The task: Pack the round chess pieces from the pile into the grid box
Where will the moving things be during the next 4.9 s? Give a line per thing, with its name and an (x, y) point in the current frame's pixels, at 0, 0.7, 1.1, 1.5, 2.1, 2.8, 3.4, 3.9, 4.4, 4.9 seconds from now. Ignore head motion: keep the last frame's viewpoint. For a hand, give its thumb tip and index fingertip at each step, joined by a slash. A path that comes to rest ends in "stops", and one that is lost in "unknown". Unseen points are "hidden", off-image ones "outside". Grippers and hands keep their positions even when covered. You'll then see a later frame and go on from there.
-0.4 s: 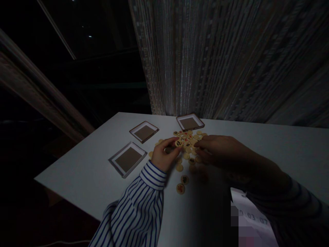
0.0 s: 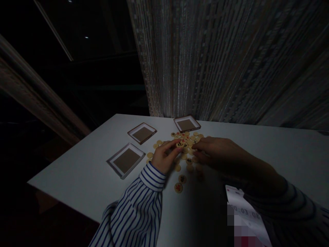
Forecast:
round wooden chess piece with black character: (179, 145) (189, 151) (194, 151) (216, 151) (232, 142) (242, 137) (244, 139) (245, 140) (245, 142) (245, 144)
left hand: (181, 148)/(181, 141) (190, 156)/(189, 146) (196, 156)/(194, 146) (220, 157)/(217, 146) (235, 148)/(234, 136) (248, 145)/(239, 136) (243, 140)/(244, 137) (242, 141)/(241, 138) (242, 142)/(243, 141) (241, 143)/(241, 141)
right hand: (197, 153)/(196, 153) (219, 156)/(213, 155) (224, 155)/(214, 151) (244, 148)/(232, 143) (251, 144)/(239, 143) (249, 141)/(238, 137) (253, 142)/(242, 138) (252, 144)/(241, 138) (250, 146)/(242, 142) (249, 147)/(241, 144)

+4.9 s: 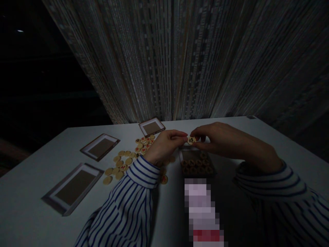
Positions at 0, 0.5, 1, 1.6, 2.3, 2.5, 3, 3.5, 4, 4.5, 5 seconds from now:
round wooden chess piece with black character: (191, 140) (195, 144) (196, 147) (196, 151) (196, 154) stops
left hand: (188, 140)/(189, 138) (183, 141)/(184, 142) (181, 143)/(183, 146) stops
right hand: (193, 143)/(190, 141) (197, 145)/(195, 146) (199, 148)/(197, 149) (200, 151)/(200, 154) (199, 155)/(200, 156) (200, 155)/(199, 157) (199, 155)/(199, 157) (200, 154)/(198, 155) (200, 154)/(196, 157) (201, 155)/(196, 158) (207, 152)/(201, 155)

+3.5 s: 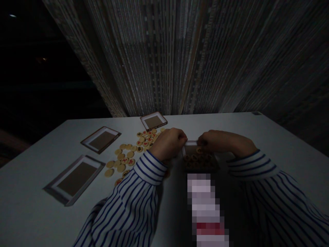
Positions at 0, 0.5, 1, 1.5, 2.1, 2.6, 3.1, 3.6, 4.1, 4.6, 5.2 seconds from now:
left hand: (185, 139)/(186, 142) (185, 139)/(186, 142) (186, 140)/(186, 142) (186, 140)/(186, 143) (186, 140)/(186, 143) (186, 140)/(186, 143) (186, 140)/(186, 143) (186, 140)/(186, 143) (183, 138)/(184, 142) (182, 133)/(179, 137) (152, 121)/(150, 130)
right hand: (203, 149)/(200, 150) (204, 149)/(199, 152) (205, 149)/(199, 153) (210, 147)/(204, 150) (210, 148)/(205, 152) (210, 148)/(205, 152) (206, 147)/(204, 151) (204, 149)/(199, 152) (203, 140)/(202, 143) (201, 135)/(203, 139) (199, 124)/(195, 125)

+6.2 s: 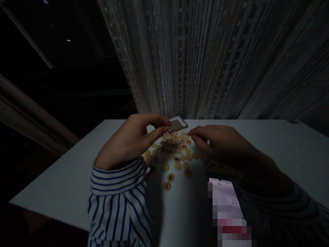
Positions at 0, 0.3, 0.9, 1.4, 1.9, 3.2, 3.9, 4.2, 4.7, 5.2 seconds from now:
round wooden chess piece with black character: (153, 168) (153, 168) (153, 168) (152, 168) (152, 167) (161, 159) (196, 140) (213, 137) (217, 131) (218, 134)
left hand: (169, 129)/(171, 129) (167, 128)/(167, 128) (150, 156)/(152, 157) (155, 170)/(153, 167) (154, 171)/(153, 167) (163, 162)/(162, 155) (192, 148)/(191, 138) (208, 144)/(207, 135) (214, 136)/(218, 129) (213, 140)/(215, 133)
right hand: (193, 138)/(188, 137) (189, 141)/(188, 143) (185, 148)/(186, 151) (184, 150)/(185, 154) (184, 151)/(186, 155) (191, 146)/(190, 147) (219, 131)/(213, 131) (232, 127)/(225, 127) (236, 128)/(231, 131) (231, 139)/(223, 136)

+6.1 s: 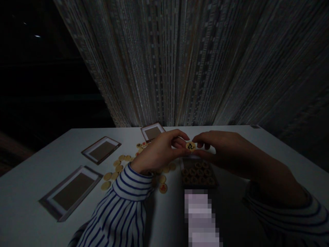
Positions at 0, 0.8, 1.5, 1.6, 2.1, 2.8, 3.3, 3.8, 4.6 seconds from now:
round wooden chess piece with black character: (191, 146) (190, 146) (189, 148) (189, 148) (192, 153) (191, 162) stops
left hand: (191, 152)/(191, 143) (187, 146)/(191, 145) (185, 147)/(187, 146) (186, 147)/(187, 147) (179, 147)/(181, 147) (176, 152)/(178, 152) (178, 155)/(180, 156) (179, 157)/(181, 159) (179, 160)/(179, 164)
right hand: (195, 151)/(194, 146) (193, 150)/(193, 145) (192, 151)/(189, 147) (192, 151)/(189, 147) (194, 155)/(193, 154) (196, 162)/(194, 164) stops

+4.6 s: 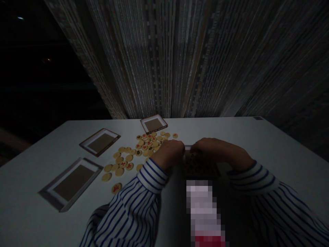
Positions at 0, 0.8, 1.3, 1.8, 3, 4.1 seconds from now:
left hand: (180, 152)/(180, 156) (182, 152)/(180, 156) (183, 152)/(181, 154) (180, 151)/(181, 152) (182, 132)/(176, 139) (138, 143)/(140, 141)
right hand: (199, 154)/(195, 157) (199, 154)/(193, 156) (200, 154)/(193, 156) (202, 150)/(196, 151) (202, 135)/(197, 134) (221, 153)/(213, 144)

